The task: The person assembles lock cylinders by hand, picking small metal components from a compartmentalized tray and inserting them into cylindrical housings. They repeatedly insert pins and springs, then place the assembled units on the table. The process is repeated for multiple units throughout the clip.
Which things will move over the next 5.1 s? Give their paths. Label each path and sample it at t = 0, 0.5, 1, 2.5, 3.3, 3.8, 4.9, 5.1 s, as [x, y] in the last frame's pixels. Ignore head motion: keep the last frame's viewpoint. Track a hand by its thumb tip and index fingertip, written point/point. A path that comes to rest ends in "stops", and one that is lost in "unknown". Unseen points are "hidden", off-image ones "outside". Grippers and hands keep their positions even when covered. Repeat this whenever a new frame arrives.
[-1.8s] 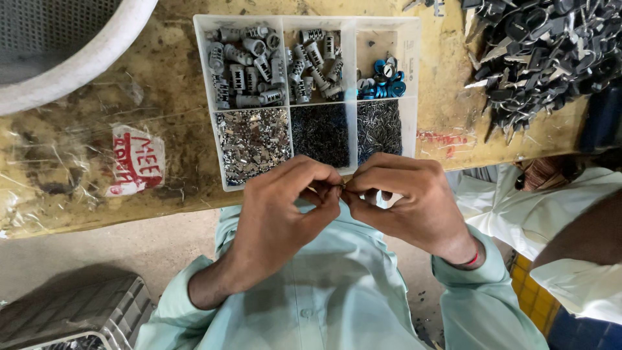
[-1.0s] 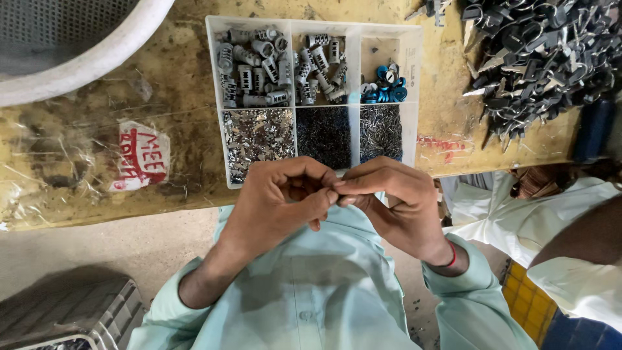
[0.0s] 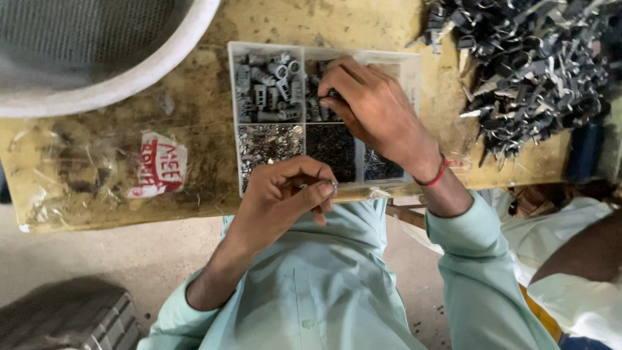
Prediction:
grey lock cylinder: hidden hidden [343, 170] [345, 188] [343, 178] [347, 198] [347, 195] [340, 183]
left hand: [325, 186]/[331, 185] [321, 172]/[327, 171] [328, 182]/[332, 184] [328, 189]/[322, 191] [341, 210]/[332, 183] [338, 204]/[346, 193] [349, 204]/[359, 183] [340, 188]/[353, 171]
right hand: [323, 105]/[322, 88] [331, 115]/[321, 96] [348, 177]/[346, 159] [351, 193]/[351, 177] [350, 189]/[349, 176] [396, 98]/[401, 93] [450, 120]/[438, 111] [469, 69]/[481, 56]

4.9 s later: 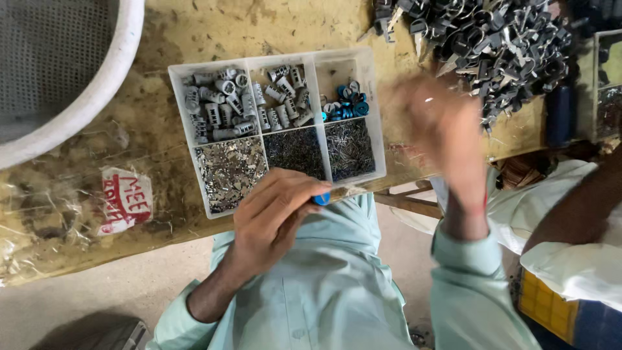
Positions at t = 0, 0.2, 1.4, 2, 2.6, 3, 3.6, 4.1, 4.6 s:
grey lock cylinder: [319, 198] [311, 187] [328, 184] [446, 115] [391, 91] stops
black-headed keys on a ring: hidden hidden [366, 176] [451, 137] [401, 118] stops
left hand: [320, 207]/[322, 186] [310, 192]/[317, 174] [322, 194]/[329, 168] [296, 189]/[294, 156] [240, 185]/[229, 180] [257, 179]/[254, 165] [286, 183]/[285, 173] [293, 186]/[291, 166] [280, 192]/[276, 183]
right hand: [412, 106]/[396, 99] [427, 51]/[436, 36] [357, 182]/[359, 162] [389, 153]/[402, 104] [301, 184]/[291, 161] [298, 168]/[298, 153] [302, 179]/[301, 175] [311, 185]/[317, 167] [347, 162]/[349, 151]

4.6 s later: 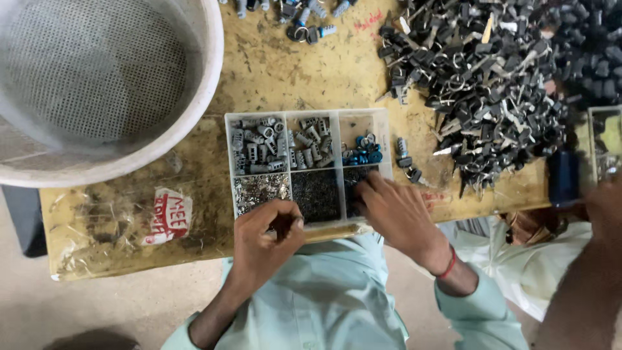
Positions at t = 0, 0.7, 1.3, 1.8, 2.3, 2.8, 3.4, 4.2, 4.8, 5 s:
grey lock cylinder: hidden hidden hidden hidden hidden [331, 215] [323, 225] [326, 227] [331, 221] [334, 224]
left hand: [298, 226]/[296, 218] [322, 222]/[324, 220] [319, 230]/[319, 226] [313, 241]/[315, 237] [309, 225]/[311, 224] [310, 231]/[314, 230] [313, 230]/[308, 229] [320, 232]/[322, 225] [323, 240]/[331, 227] [321, 247]/[329, 229]
right hand: [360, 205]/[362, 195] [336, 229]/[341, 219] [333, 239]/[335, 227] [329, 240]/[326, 235] [307, 147]/[308, 136] [331, 231]/[322, 205] [349, 221]/[322, 216] [369, 139]/[374, 137] [355, 229]/[339, 214] [343, 230]/[332, 215]

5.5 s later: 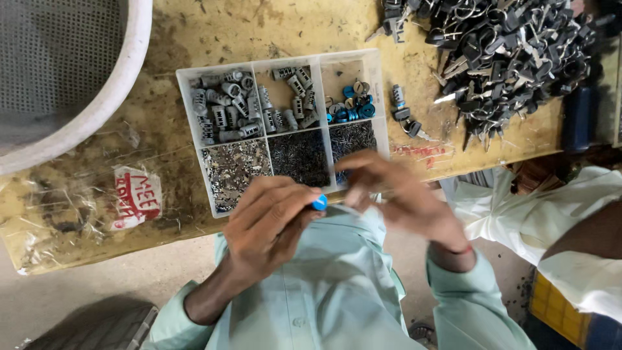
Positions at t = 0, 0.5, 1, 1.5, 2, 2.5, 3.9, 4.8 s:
grey lock cylinder: [398, 95] [380, 137] [310, 165] [315, 182] hidden hidden hidden hidden
grey lock cylinder: [318, 202] [325, 196] [315, 192] [363, 231] hidden hidden hidden hidden
black-headed keys on a ring: [408, 122] [390, 161] [337, 182] [345, 210] hidden hidden hidden hidden
left hand: [319, 211]/[314, 190] [325, 203]/[323, 183] [312, 203]/[309, 181] [317, 218]/[311, 209] [248, 180]/[246, 179] [256, 189]/[248, 184] [300, 201]/[297, 194] [317, 211]/[315, 201]
right hand: [353, 206]/[336, 171] [383, 170]/[404, 145] [325, 202]/[353, 174] [352, 247]/[323, 191] [314, 174]/[305, 157] [300, 169]/[296, 159] [322, 195]/[319, 186] [333, 219]/[338, 210]

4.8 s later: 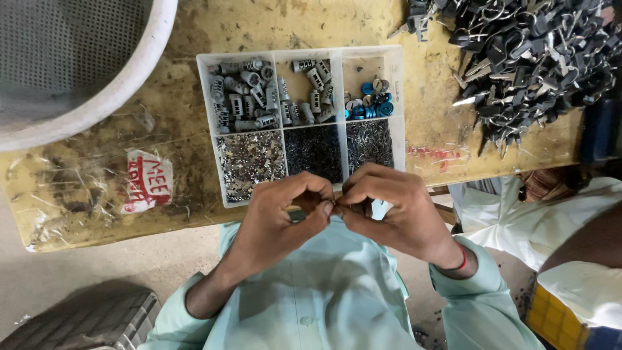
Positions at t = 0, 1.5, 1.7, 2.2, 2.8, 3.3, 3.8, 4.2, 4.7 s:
grey lock cylinder: hidden hidden hidden [327, 166] [326, 190] [326, 199] [318, 188] [319, 182] [324, 182]
left hand: [329, 208]/[328, 198] [308, 201]/[308, 199] [313, 202]/[313, 199] [308, 192]/[310, 187] [317, 201]/[308, 203] [314, 203]/[305, 207] [316, 197]/[314, 185] [311, 196]/[311, 195] [308, 208]/[314, 190]
right hand: [344, 217]/[351, 208] [332, 71]/[335, 61] [325, 79]/[326, 62] [337, 174]/[321, 153] [342, 191]/[322, 185] [345, 200]/[326, 194] [351, 168]/[342, 151] [382, 101]/[384, 88] [333, 182]/[340, 177]

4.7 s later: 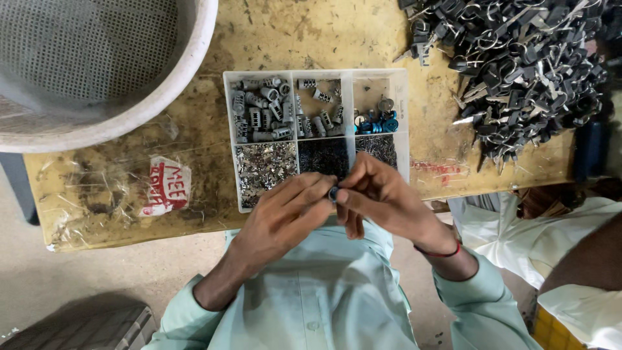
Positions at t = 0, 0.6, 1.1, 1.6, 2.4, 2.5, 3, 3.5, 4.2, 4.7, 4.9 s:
grey lock cylinder: [332, 193] [321, 190] [329, 197] [341, 201] [345, 206] [354, 210] [428, 116] stops
black-headed keys on a ring: hidden hidden [422, 103] [369, 193] [364, 204] [374, 193] [427, 139] stops
left hand: [317, 216]/[325, 199] [321, 195]/[322, 180] [329, 200]/[329, 182] [339, 206]/[340, 187] [327, 216]/[342, 192] [336, 224]/[351, 194] [272, 184]/[267, 173] [267, 195]/[260, 188] [326, 196]/[330, 181] [324, 201]/[326, 186] [321, 197]/[320, 185]
right hand: [341, 193]/[347, 188] [439, 72]/[429, 68] [436, 112]/[430, 96] [376, 202]/[374, 191] [365, 207]/[368, 157] [337, 248]/[366, 172] [426, 140]/[448, 112] [327, 179]/[332, 171] [349, 191]/[343, 192] [342, 192]/[339, 193] [346, 184]/[340, 172]

